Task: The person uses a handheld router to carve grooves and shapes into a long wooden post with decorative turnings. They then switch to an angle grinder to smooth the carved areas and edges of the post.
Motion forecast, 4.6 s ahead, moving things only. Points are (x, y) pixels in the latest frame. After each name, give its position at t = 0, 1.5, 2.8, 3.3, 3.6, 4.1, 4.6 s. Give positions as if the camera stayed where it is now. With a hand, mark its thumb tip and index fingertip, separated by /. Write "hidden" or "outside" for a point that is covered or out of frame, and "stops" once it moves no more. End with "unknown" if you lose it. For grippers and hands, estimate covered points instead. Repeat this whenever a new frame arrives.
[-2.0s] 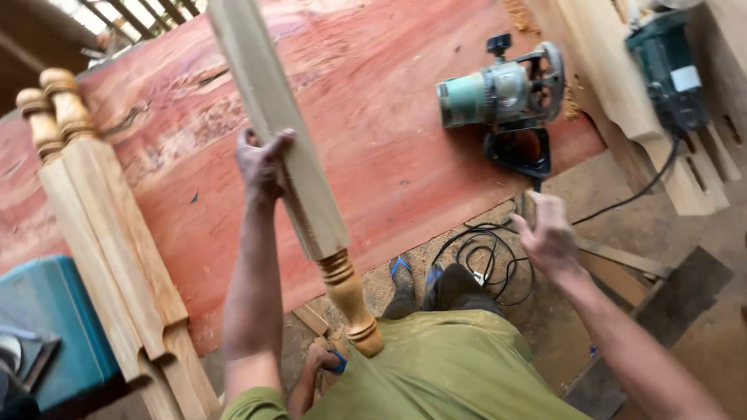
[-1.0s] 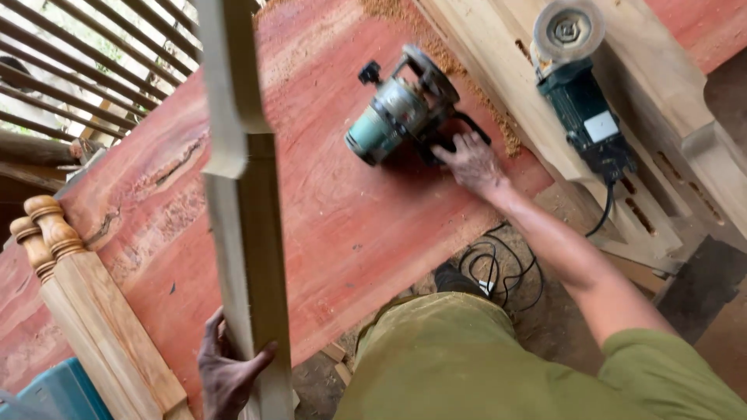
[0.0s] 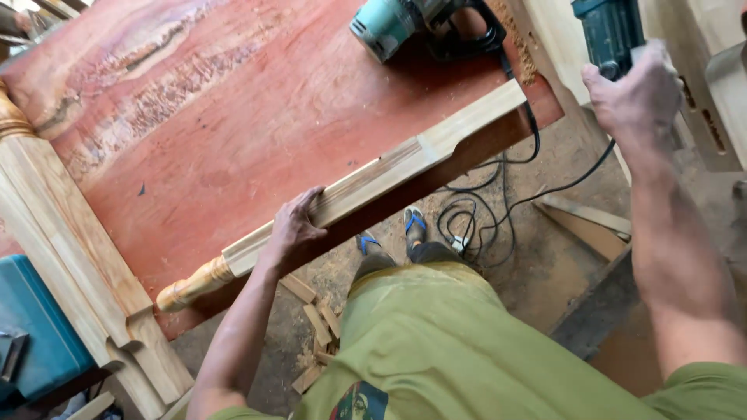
long wooden post with turned end: (350, 192) (364, 190) (359, 201) (364, 201) (364, 199) (362, 196) (356, 194)
dark green angle grinder: (609, 29) (349, 304) (266, 332) (313, 308) (343, 291) (295, 313) (270, 323)
left hand: (324, 235)/(322, 190) (233, 285)/(225, 267) (235, 292)/(226, 277) (240, 291)/(222, 280) (242, 294)/(221, 280) (233, 295)/(222, 278) (230, 296)/(222, 277)
right hand: (586, 71)/(635, 63) (320, 324)/(344, 303) (246, 355)/(274, 321) (293, 326)/(319, 300) (319, 302)/(347, 278) (272, 336)/(302, 305) (249, 343)/(278, 311)

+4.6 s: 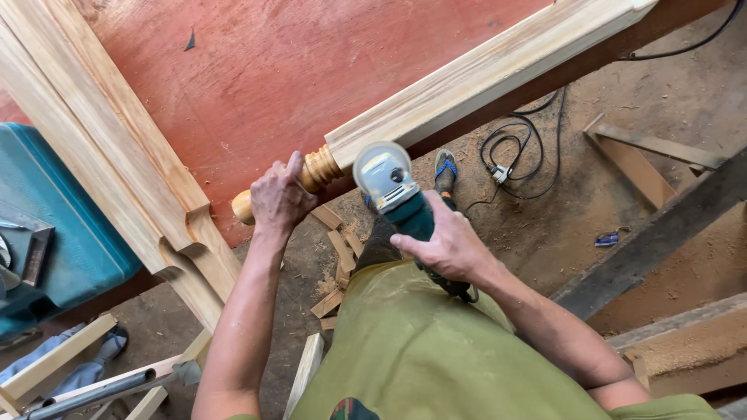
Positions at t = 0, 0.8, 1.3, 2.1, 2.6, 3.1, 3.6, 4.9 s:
long wooden post with turned end: (488, 65) (491, 68) (482, 72) (476, 75) (470, 70) (480, 72) (485, 68) (486, 81)
dark green angle grinder: (410, 216) (403, 217) (425, 202) (378, 214) (474, 168) (389, 205) (484, 157) (479, 180)
right hand: (389, 238)/(408, 204) (382, 242)/(402, 210) (403, 221)/(423, 192) (364, 237)/(384, 203) (445, 184)/(467, 160) (376, 230)/(393, 196) (466, 177)/(479, 153) (470, 203)/(478, 176)

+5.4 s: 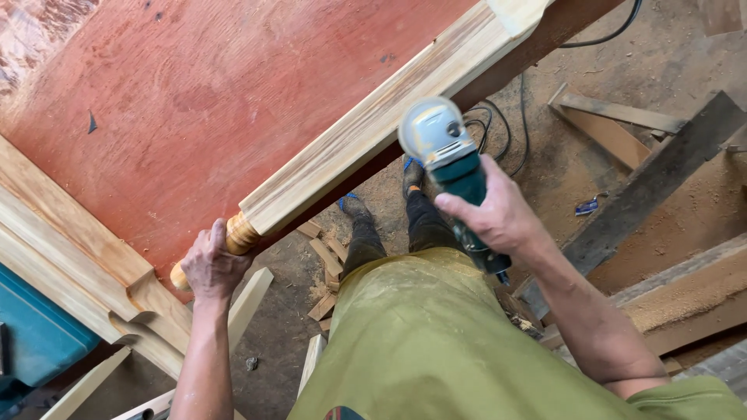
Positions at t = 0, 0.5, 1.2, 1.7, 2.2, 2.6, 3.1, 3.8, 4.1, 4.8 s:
long wooden post with turned end: (391, 111) (396, 102) (390, 105) (396, 100) (392, 103) (389, 94) (397, 93) (373, 105) (377, 105) (391, 110)
dark green angle grinder: (458, 178) (445, 190) (439, 186) (430, 201) (387, 214) (433, 190) (356, 223) (478, 138) (570, 96) (405, 209)
left hand: (255, 243)/(226, 229) (253, 248)/(224, 229) (251, 249)/(224, 227) (251, 249)/(225, 228) (250, 251)/(224, 225) (244, 249)/(221, 226) (243, 248)/(223, 224) (244, 253)/(220, 232) (254, 247)/(228, 227) (255, 250)/(225, 224)
right hand: (436, 195)/(455, 168) (421, 215)/(442, 181) (419, 205)/(437, 178) (406, 220)/(429, 190) (370, 236)/(389, 203) (407, 209)/(431, 179) (347, 249)/(360, 213) (456, 154)/(476, 132) (530, 109)/(550, 84) (396, 233)/(407, 199)

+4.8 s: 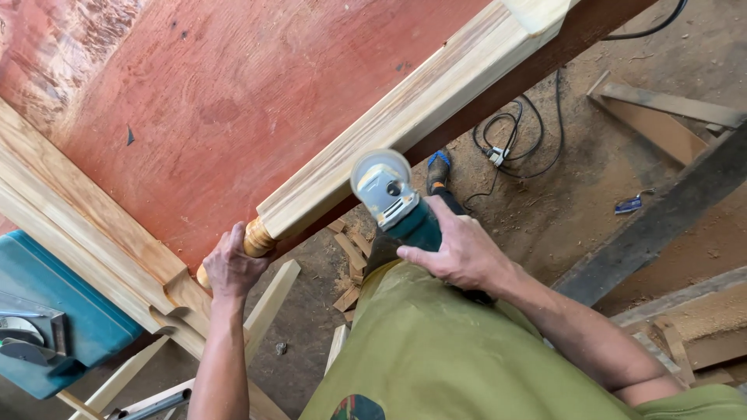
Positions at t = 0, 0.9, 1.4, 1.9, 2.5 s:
long wooden post with turned end: (409, 113) (405, 119) (406, 128) (394, 126) (383, 132)
dark green angle grinder: (414, 225) (421, 227) (507, 184) (432, 218) (533, 150)
right hand: (403, 250)/(417, 213) (408, 254)/(423, 214) (479, 202)/(509, 175) (422, 245)/(435, 209) (517, 170)/(523, 151)

